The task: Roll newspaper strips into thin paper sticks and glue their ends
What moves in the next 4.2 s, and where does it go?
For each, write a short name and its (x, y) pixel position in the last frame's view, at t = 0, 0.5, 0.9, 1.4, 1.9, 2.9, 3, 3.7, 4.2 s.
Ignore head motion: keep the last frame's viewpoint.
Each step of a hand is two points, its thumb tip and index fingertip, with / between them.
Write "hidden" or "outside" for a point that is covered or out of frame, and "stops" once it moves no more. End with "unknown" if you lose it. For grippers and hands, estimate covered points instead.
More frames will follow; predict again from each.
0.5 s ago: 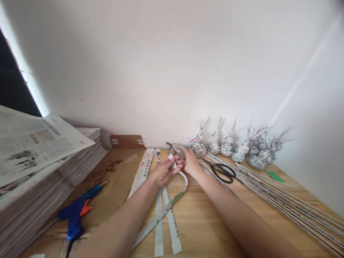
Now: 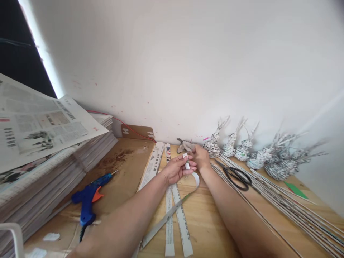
newspaper strip with green patch: (185, 199) (184, 199) (186, 198) (190, 202) (191, 202) (190, 203) (190, 202) (203, 203) (202, 233)
left hand: (188, 157)/(192, 158) (190, 159)/(193, 158) (187, 156)/(192, 157) (187, 157)/(191, 157) (188, 157)/(192, 157) (187, 156)/(191, 156) (187, 156)/(190, 156) (181, 154)/(185, 153) (189, 161)/(192, 162)
right hand: (190, 151)/(191, 153) (191, 153)/(191, 153) (191, 152)/(192, 154) (192, 156)/(190, 155) (192, 152)/(191, 154) (193, 153)/(190, 154) (194, 150)/(191, 148) (206, 235)/(195, 230) outside

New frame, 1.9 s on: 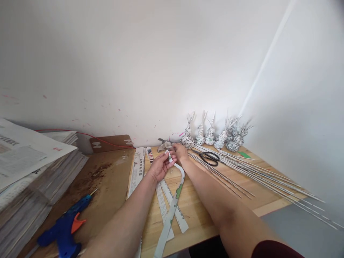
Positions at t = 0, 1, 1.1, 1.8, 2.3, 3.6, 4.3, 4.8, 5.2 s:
newspaper strip with green patch: (179, 191) (179, 191) (179, 191) (188, 186) (192, 208) (190, 204) (184, 199) stops
left hand: (169, 154)/(172, 152) (168, 153)/(171, 152) (168, 153)/(171, 152) (163, 152)/(166, 151) (170, 157)/(173, 156) (179, 157)/(180, 157) (179, 155)/(178, 160) stops
right hand: (172, 149)/(172, 151) (172, 149)/(171, 151) (173, 147)/(171, 145) (193, 206)/(185, 208) outside (177, 154)/(174, 155) (178, 155)/(173, 157) stops

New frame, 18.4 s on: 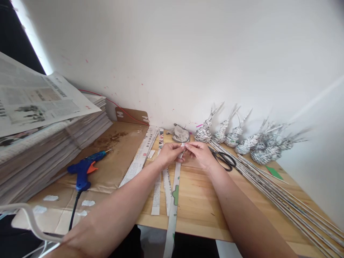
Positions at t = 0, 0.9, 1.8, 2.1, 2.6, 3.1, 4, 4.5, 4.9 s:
newspaper strip with green patch: (175, 196) (171, 194) (169, 194) (168, 194) (167, 194) (167, 193) (167, 191) (167, 188) (163, 188)
right hand: (186, 145)/(182, 146) (186, 145)/(184, 147) (185, 145)/(183, 147) (186, 145)/(182, 146) (185, 146)/(184, 148) (185, 146)/(187, 150) (181, 139)/(182, 137) (181, 134)/(183, 137) (190, 148)/(187, 148)

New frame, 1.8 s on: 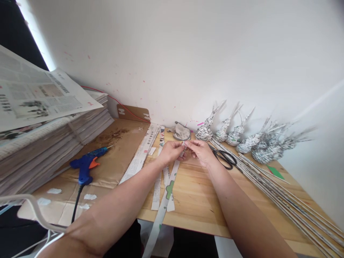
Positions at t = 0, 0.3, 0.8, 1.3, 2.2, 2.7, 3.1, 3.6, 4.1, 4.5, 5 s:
newspaper strip with green patch: (169, 190) (169, 190) (167, 190) (167, 189) (167, 187) (168, 184) (164, 184) stops
left hand: (187, 146)/(189, 150) (187, 146)/(188, 151) (187, 147)/(189, 152) (187, 149)/(189, 152) (184, 142)/(185, 143) (185, 141)/(185, 144) (189, 146)/(188, 150) (192, 148)/(190, 153) (192, 147)/(190, 152) (192, 148)/(192, 154) (192, 149)/(192, 156)
right hand: (186, 142)/(184, 144) (186, 143)/(183, 144) (186, 144)/(185, 145) (185, 143)/(188, 147) (182, 136)/(183, 135) (182, 131)/(184, 135) (191, 145)/(187, 145) (191, 145)/(187, 147) (191, 146)/(187, 147) (191, 145)/(189, 147) (191, 146)/(190, 148)

